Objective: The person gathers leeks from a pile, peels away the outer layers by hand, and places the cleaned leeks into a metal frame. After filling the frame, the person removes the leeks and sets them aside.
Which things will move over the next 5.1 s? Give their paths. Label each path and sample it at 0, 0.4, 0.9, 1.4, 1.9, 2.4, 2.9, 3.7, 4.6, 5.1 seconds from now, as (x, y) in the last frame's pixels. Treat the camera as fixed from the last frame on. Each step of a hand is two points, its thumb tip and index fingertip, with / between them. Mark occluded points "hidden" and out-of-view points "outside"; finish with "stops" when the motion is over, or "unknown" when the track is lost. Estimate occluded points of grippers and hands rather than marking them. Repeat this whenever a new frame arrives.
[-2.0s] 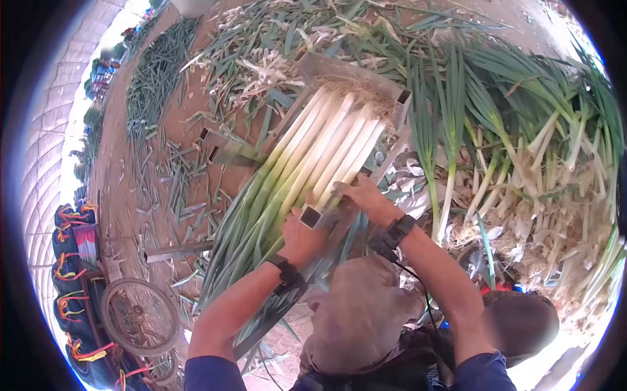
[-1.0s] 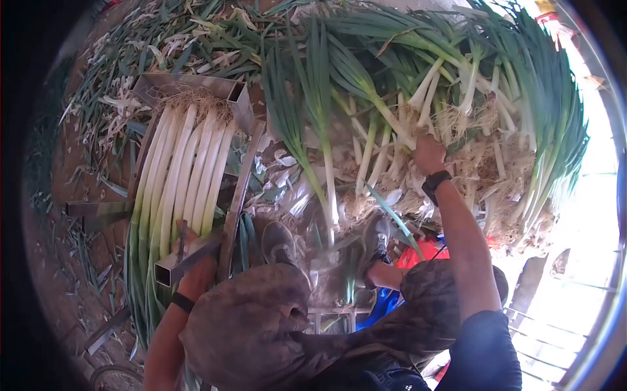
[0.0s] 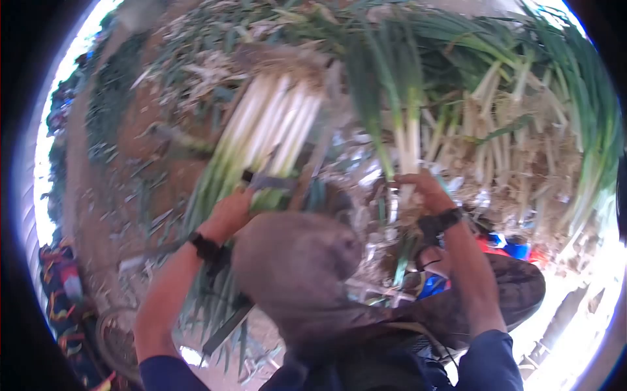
bunch of three thick leeks: (409, 122) (426, 155) (465, 217) (427, 171) (420, 163) (433, 174) (457, 253) hidden hidden outside
left hand: (255, 217)/(242, 203) (161, 277)/(157, 260) (439, 254)/(430, 246) (420, 262)/(414, 250) (422, 253)/(414, 242) (421, 235)/(426, 233) (420, 280)/(425, 270) outside/(459, 353) (508, 348)/(522, 315) (483, 273)/(479, 258)
right hand: (403, 184)/(394, 178) (422, 191)/(413, 171) (400, 255)/(400, 248) (542, 92)/(540, 85) (537, 114)/(544, 109) (425, 260)/(426, 258) (441, 220)/(441, 223) (465, 361)/(498, 326) (560, 377)/(581, 313) unknown

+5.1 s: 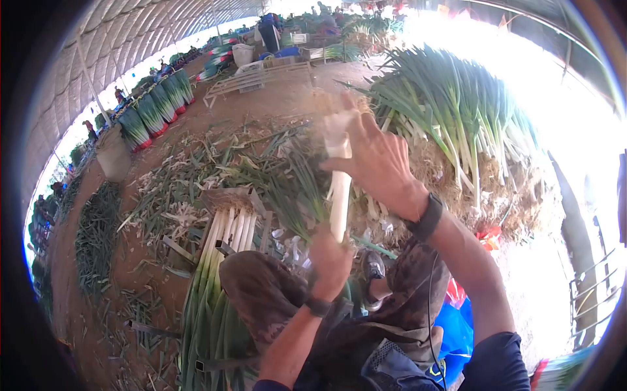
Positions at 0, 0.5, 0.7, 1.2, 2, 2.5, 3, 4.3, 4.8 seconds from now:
bunch of three thick leeks: (337, 223) (348, 247) (342, 242) (337, 228) (177, 159) hidden (65, 286) (178, 266) (198, 251)
strip of leek skin: (338, 122) (415, 88) (436, 146) hidden hidden hidden hidden hidden hidden
left hand: (345, 234)/(334, 228) (350, 261)/(343, 248) (348, 253)/(342, 243) (348, 240)/(347, 227) (171, 137)/(167, 105) unknown
right hand: (338, 157)/(350, 106) (423, 74)/(422, 73) (420, 128)/(420, 105) (330, 186)/(320, 187) (285, 228)/(279, 170) (226, 240)/(223, 225) (177, 283)/(173, 280) (222, 237)/(226, 220) (223, 241)/(228, 222)

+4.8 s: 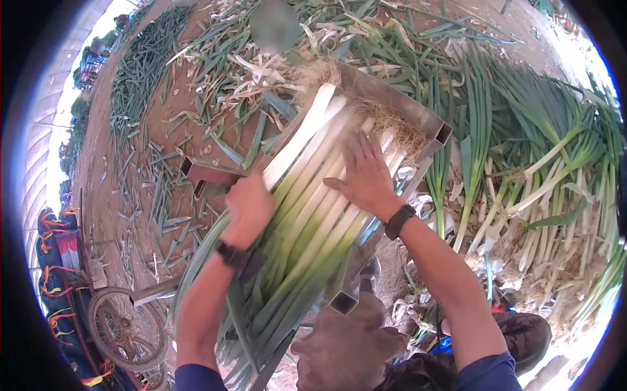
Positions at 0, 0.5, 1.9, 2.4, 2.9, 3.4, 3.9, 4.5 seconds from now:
bunch of three thick leeks: (268, 180) (256, 186) stops
bunch of leeks with ragged skins: (440, 200) (440, 200) (430, 193) (485, 203) (520, 241) (508, 247) (498, 201) (491, 189)
left hand: (262, 192)/(257, 185) (250, 207)/(232, 197) (246, 195)/(233, 187) (164, 291)/(157, 273) outside (494, 314)/(488, 305) (492, 304)/(485, 293) (498, 292)/(490, 278)
right hand: (327, 178)/(350, 138) (328, 179)/(343, 140) (423, 257)/(436, 244) (459, 258)/(455, 256) (488, 310)/(474, 292) (526, 214)/(526, 205) (532, 157)/(533, 145) (527, 138)/(526, 136)

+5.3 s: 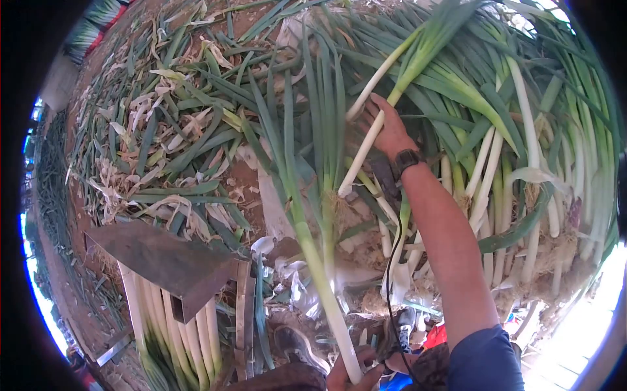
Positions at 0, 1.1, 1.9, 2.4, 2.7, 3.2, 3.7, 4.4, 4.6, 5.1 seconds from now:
bunch of leeks with ragged skins: (308, 244) (343, 324) (323, 386) (329, 371) (333, 361) (345, 386) outside hidden hidden hidden
single leek with bent leaves: hidden (517, 96) (415, 181) (403, 256) (403, 256) (403, 256) hidden hidden hidden hidden
left hand: (378, 368)/(367, 354) (386, 372)/(376, 362) outside outside outside outside outside unknown
right hand: (371, 101)/(369, 95) (380, 386)/(379, 369) (450, 292)/(463, 271) (453, 217)/(490, 196) (471, 177)/(497, 162) outside/(368, 389) outside unknown

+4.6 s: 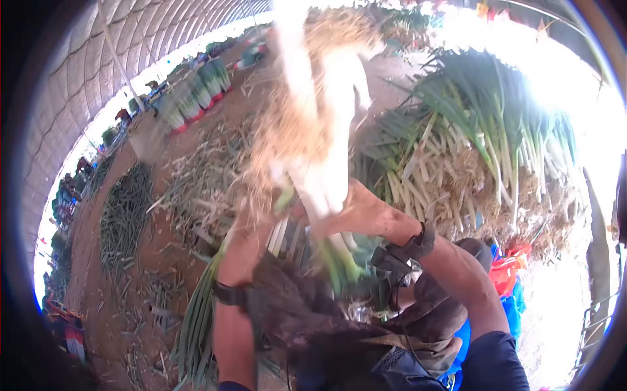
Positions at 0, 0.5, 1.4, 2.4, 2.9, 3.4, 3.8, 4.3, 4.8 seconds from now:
bunch of leeks with ragged skins: (323, 200) (349, 209) (389, 199) (376, 222) (355, 224) (371, 231) (397, 223) (394, 201) (417, 206)
handful of leek peel and leaf: hidden hidden hidden hidden (328, 172) (221, 157) (216, 141) hidden hidden
left hand: (287, 219)/(287, 196) (362, 243)/(362, 229) (379, 265)/(384, 242) (387, 238)/(378, 223) (340, 194)/(309, 181) (203, 126)/(213, 113) (212, 179)/(216, 170) (355, 244)/(337, 228) (377, 265)/(377, 254)
right hand: (317, 228)/(301, 198) (344, 209)/(346, 168) (396, 146)/(383, 138) (361, 203)/(364, 169) (343, 223)/(359, 185) (351, 225)/(364, 183) (380, 190)/(386, 161) (385, 104)/(376, 68) (420, 120)/(414, 75)

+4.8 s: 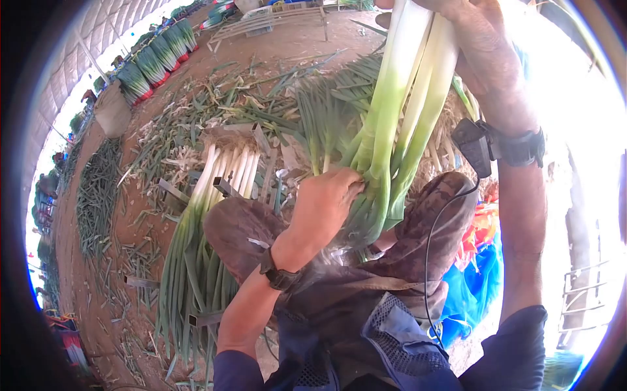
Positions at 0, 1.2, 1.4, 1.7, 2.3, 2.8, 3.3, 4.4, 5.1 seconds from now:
bunch of leeks with ragged skins: (402, 112) (233, 63) (154, 81) (74, 154) (210, 208) (214, 198) (212, 191) stops
thin leek with purple base: hidden hidden hidden hidden hidden hidden (392, 63) (405, 61) (336, 156)
left hand: (358, 188)/(357, 176) (269, 33)/(217, 16) (175, 25)/outside (74, 175)/(64, 138) (212, 217)/(205, 212) (204, 212)/(196, 197) (209, 213)/(198, 194) (209, 217)/(196, 196) (181, 246)/(177, 230)

